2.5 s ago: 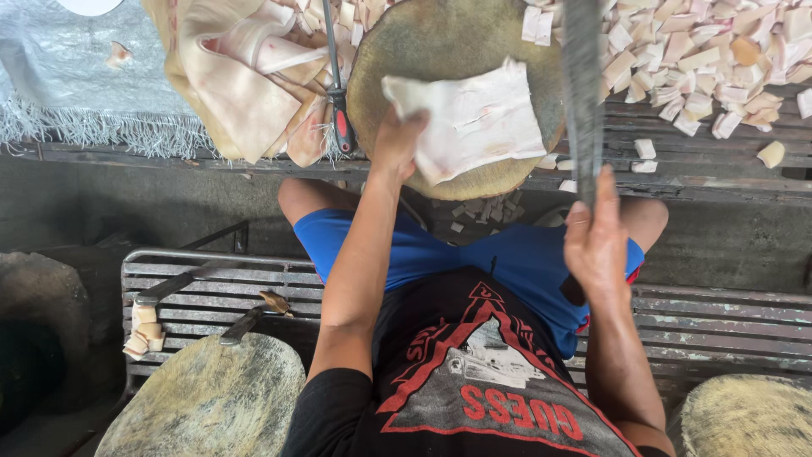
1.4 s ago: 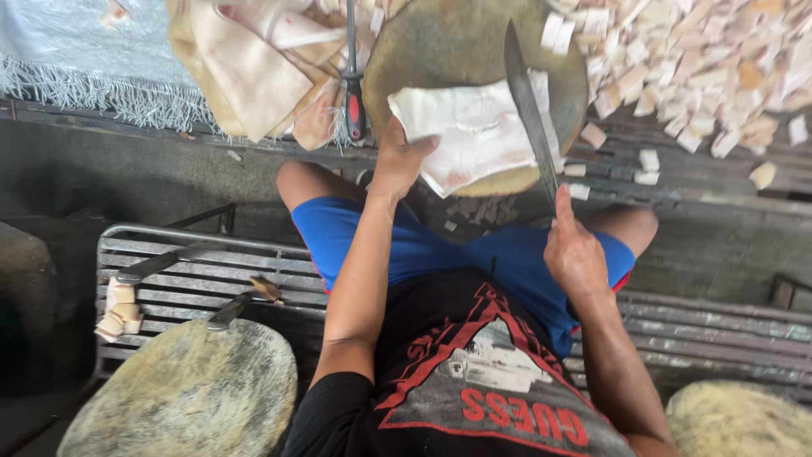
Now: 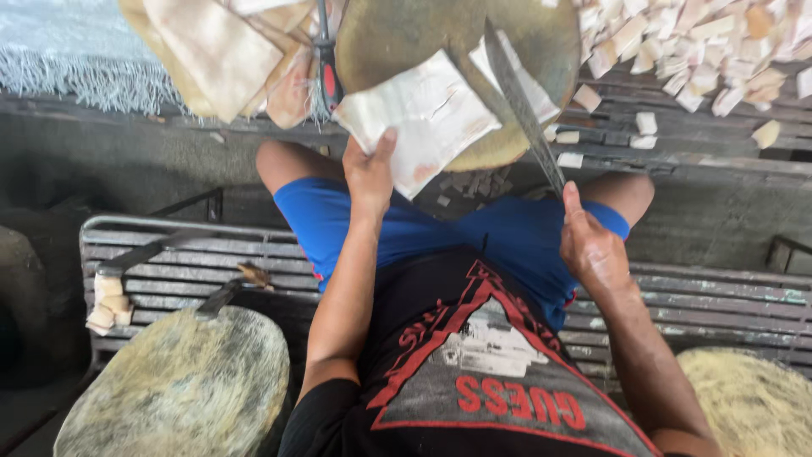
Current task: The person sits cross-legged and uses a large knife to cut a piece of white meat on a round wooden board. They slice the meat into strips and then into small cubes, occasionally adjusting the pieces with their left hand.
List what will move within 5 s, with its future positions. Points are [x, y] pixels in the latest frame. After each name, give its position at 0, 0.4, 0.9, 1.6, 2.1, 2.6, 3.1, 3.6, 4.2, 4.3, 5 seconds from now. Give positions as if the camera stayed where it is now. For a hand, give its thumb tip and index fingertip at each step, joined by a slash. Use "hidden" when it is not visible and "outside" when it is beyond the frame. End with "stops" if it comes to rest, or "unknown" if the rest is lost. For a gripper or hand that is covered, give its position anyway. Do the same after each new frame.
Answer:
large knife: [527, 121] [524, 94] [664, 97] [512, 125] [607, 110] [512, 139] [700, 178] [506, 138] [552, 94] [523, 84] [510, 83]
white meat slab: [419, 121] [441, 106] [441, 107] [454, 150] [438, 127] [428, 133] [424, 130] [417, 117] [467, 105] stops
white meat strip: [523, 79] [523, 79] [523, 79] [523, 79] [523, 79] [523, 79] [523, 79] [527, 83] [580, 31] stops
white meat strip: hidden hidden hidden hidden [489, 96] [489, 96] [489, 96] [505, 103] [550, 59] stops
left hand: [391, 132]/[383, 117] [416, 113]/[405, 94] [417, 123]/[403, 106] [426, 155]/[422, 142] [421, 137]/[410, 125] [416, 146]/[404, 134] [414, 141]/[402, 127] [421, 124]/[415, 96] [437, 110]/[410, 77] [432, 109]/[415, 81] [432, 101]/[423, 76]
right hand: [571, 230]/[573, 190] [542, 208]/[557, 170] [610, 211]/[640, 178] [527, 194]/[538, 147] [567, 216]/[597, 177] [538, 225]/[549, 180] [606, 234]/[656, 209] [545, 242]/[549, 206] [559, 201]/[579, 160] [539, 198]/[553, 159] [542, 191]/[553, 148]

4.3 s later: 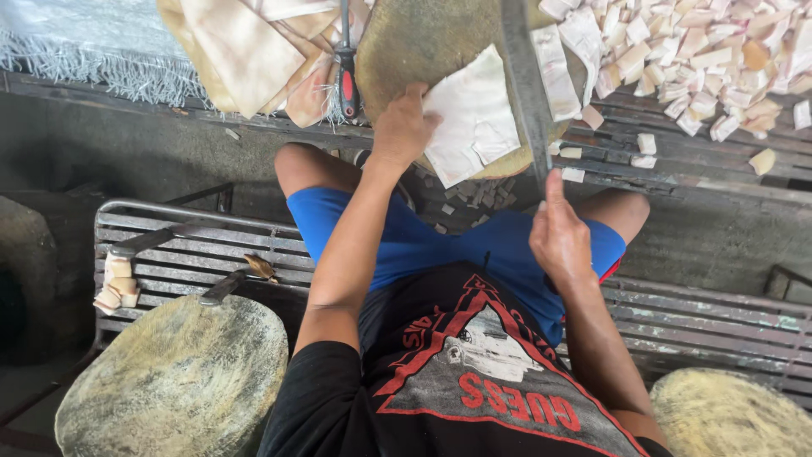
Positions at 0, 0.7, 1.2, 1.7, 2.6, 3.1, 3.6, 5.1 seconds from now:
large knife: [530, 95] [517, 94] [509, 93] [530, 94] [540, 114] [524, 106] [489, 118] [483, 104]
white meat slab: [469, 117] [476, 117] [483, 116] [479, 139] [482, 123] [478, 125] [464, 136] [460, 117]
left hand: [439, 116]/[423, 88] [439, 108]/[432, 83] [481, 102]/[470, 84] [451, 150]/[471, 134] [467, 111]/[449, 82] [452, 115]/[437, 89] [451, 121]/[443, 105] [415, 123]/[420, 85]
right hand: [542, 208]/[557, 170] [545, 201]/[557, 159] [533, 196]/[547, 149] [541, 194]/[559, 153] [556, 232]/[575, 194] [549, 219]/[566, 179] [525, 220]/[532, 174] [527, 214]/[528, 168]

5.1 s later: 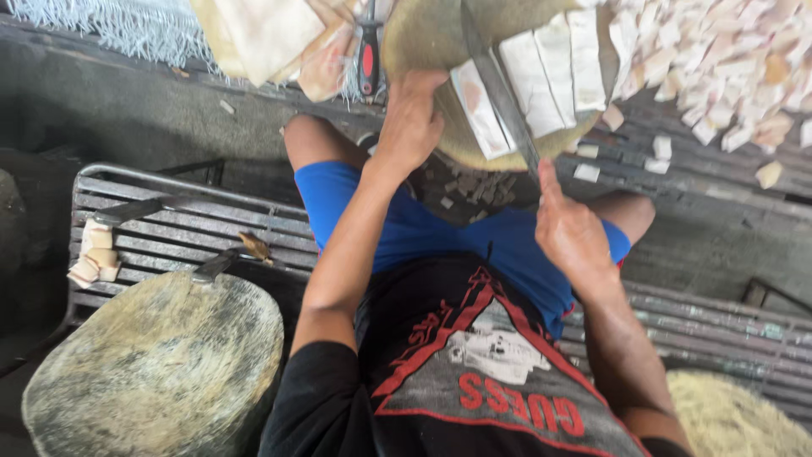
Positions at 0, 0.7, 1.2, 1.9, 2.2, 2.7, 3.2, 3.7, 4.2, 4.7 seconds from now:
large knife: [502, 99] [533, 116] [643, 111] [662, 115] [670, 113] [653, 109] [630, 102] [689, 114] [597, 101] [555, 102]
white meat slab: [480, 110] [489, 131] [504, 140] [504, 140] [504, 140] [512, 114] [547, 117] [548, 116] [539, 117] [532, 116]
white meat strip: [624, 44] [624, 44] [641, 42] hidden hidden hidden hidden hidden hidden hidden
white meat strip: [585, 60] [585, 60] [605, 85] hidden hidden hidden hidden hidden hidden hidden
wide white meat strip: [553, 70] [553, 70] [595, 94] outside stops
white meat strip: [529, 86] [541, 77] [564, 114] [521, 5] stops
left hand: [434, 114]/[442, 75] [486, 121]/[481, 74] [512, 135]/[619, 75] [626, 54]/[633, 0] [633, 47]/[635, 24] [497, 88]/[529, 40] [521, 139]/[507, 106] [499, 145]/[512, 105] [499, 141]/[510, 107] [501, 138]/[512, 107]
right hand: [541, 212]/[545, 166] [560, 207]/[575, 161] [604, 205]/[641, 169] [611, 198]/[651, 171] [613, 200]/[654, 175] [602, 203]/[643, 171] [594, 215]/[630, 178] [619, 220]/[667, 191] [592, 211]/[619, 179] [567, 222]/[582, 180]

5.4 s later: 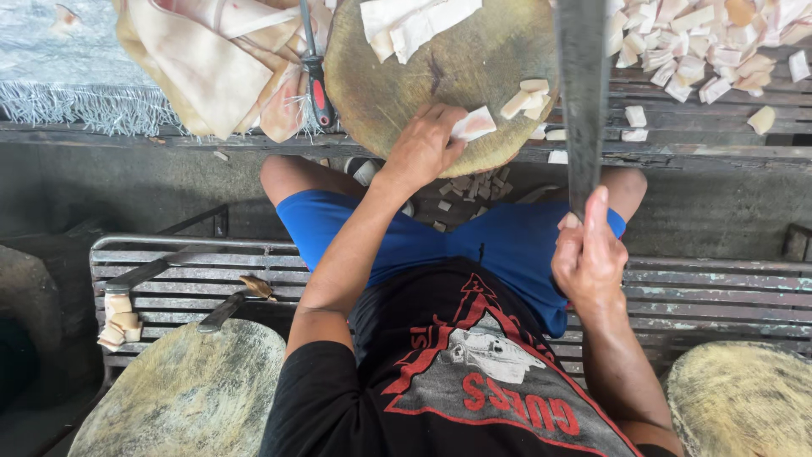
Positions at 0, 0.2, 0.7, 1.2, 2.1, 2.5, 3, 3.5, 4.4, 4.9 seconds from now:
large knife: [584, 102] [488, 121] [584, 114] [497, 119] [488, 179] [577, 96] [596, 104] [625, 100] [578, 96] [537, 101]
white meat slab: [472, 126] [469, 131] [492, 112] [459, 139] hidden hidden hidden hidden hidden hidden
white meat strip: [435, 23] [435, 23] [435, 23] [435, 23] [435, 23] [451, 21] [508, 118] [492, 133] [480, 133] [477, 133]
left hand: [459, 147]/[462, 119] [459, 149]/[460, 120] [505, 131]/[491, 95] [454, 151]/[457, 130] [388, 43]/[370, 8] [430, 47]/[418, 18] [482, 120]/[488, 98] [454, 144]/[455, 131] [458, 137]/[457, 125] [464, 134]/[460, 119]
right hand: [572, 228]/[598, 192] [529, 236]/[530, 191] [581, 228]/[606, 191] [537, 236]/[547, 199] [546, 257]/[552, 222] [584, 195]/[605, 157] [582, 204]/[614, 165] [590, 217]/[620, 185] [564, 219]/[586, 181] [550, 221]/[569, 188]

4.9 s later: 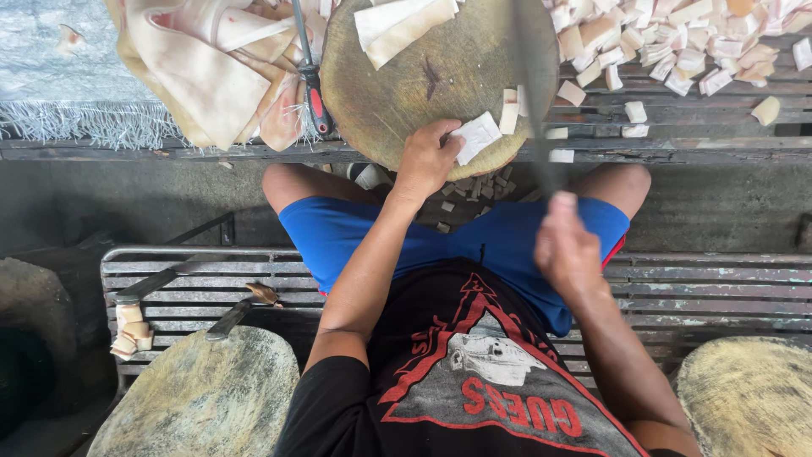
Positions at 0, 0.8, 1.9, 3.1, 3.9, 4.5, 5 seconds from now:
large knife: [533, 102] [539, 106] [601, 92] [588, 102] [546, 104] [481, 123] [467, 160]
narrow white meat strip: hidden hidden [435, 27] [487, 140] [471, 142] [466, 144] hidden
left hand: [461, 138]/[457, 124] [460, 147]/[446, 129] [413, 69]/[406, 32] [468, 164]/[468, 137] [457, 161]/[454, 133] [461, 161]/[454, 131] [442, 171]/[438, 163]
right hand: [552, 222]/[569, 189] [560, 234]/[579, 202] [603, 197]/[623, 157] [581, 226]/[605, 193] [561, 223]/[577, 189] [534, 232]/[540, 196] [540, 247]/[536, 212]

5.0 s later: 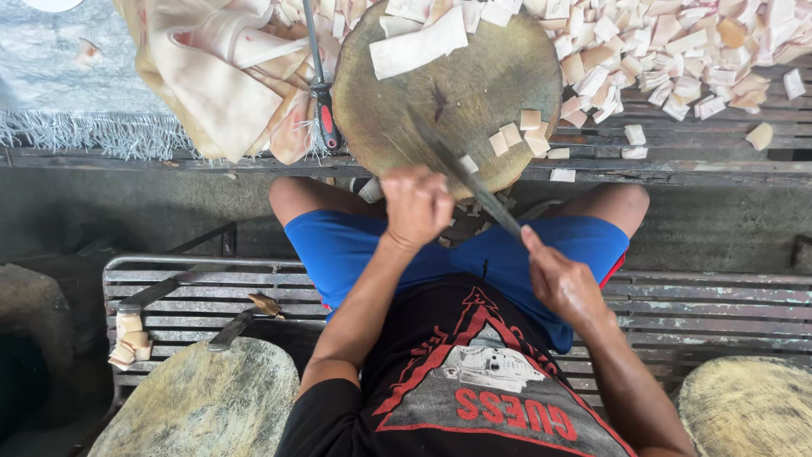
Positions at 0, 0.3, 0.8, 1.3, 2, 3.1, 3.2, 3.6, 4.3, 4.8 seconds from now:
large knife: [467, 175] [614, 81] [565, 90] [584, 111] [520, 129] [559, 116] [575, 122] [565, 124] [461, 150] [493, 154]
wide white meat strip: [419, 47] [419, 47] [439, 34] [492, 148] [483, 153] [465, 160] [464, 158] [459, 158] [450, 166] hidden
left hand: [443, 185]/[439, 178] [464, 170]/[464, 155] [433, 68]/[414, 22] [477, 153]/[482, 124] [453, 195]/[454, 160] [447, 192]/[449, 175] [448, 192]/[451, 173] [448, 188]/[452, 172] [450, 188]/[443, 175] [397, 71]/[395, 48]
right hand: [537, 260]/[534, 226] [605, 181]/[627, 142] [565, 176]/[583, 134] [579, 219]/[602, 178] [554, 236]/[558, 197] [578, 237]/[595, 202] [564, 234]/[593, 210] [571, 238]/[594, 212] [518, 253]/[515, 215] [543, 244]/[544, 210]

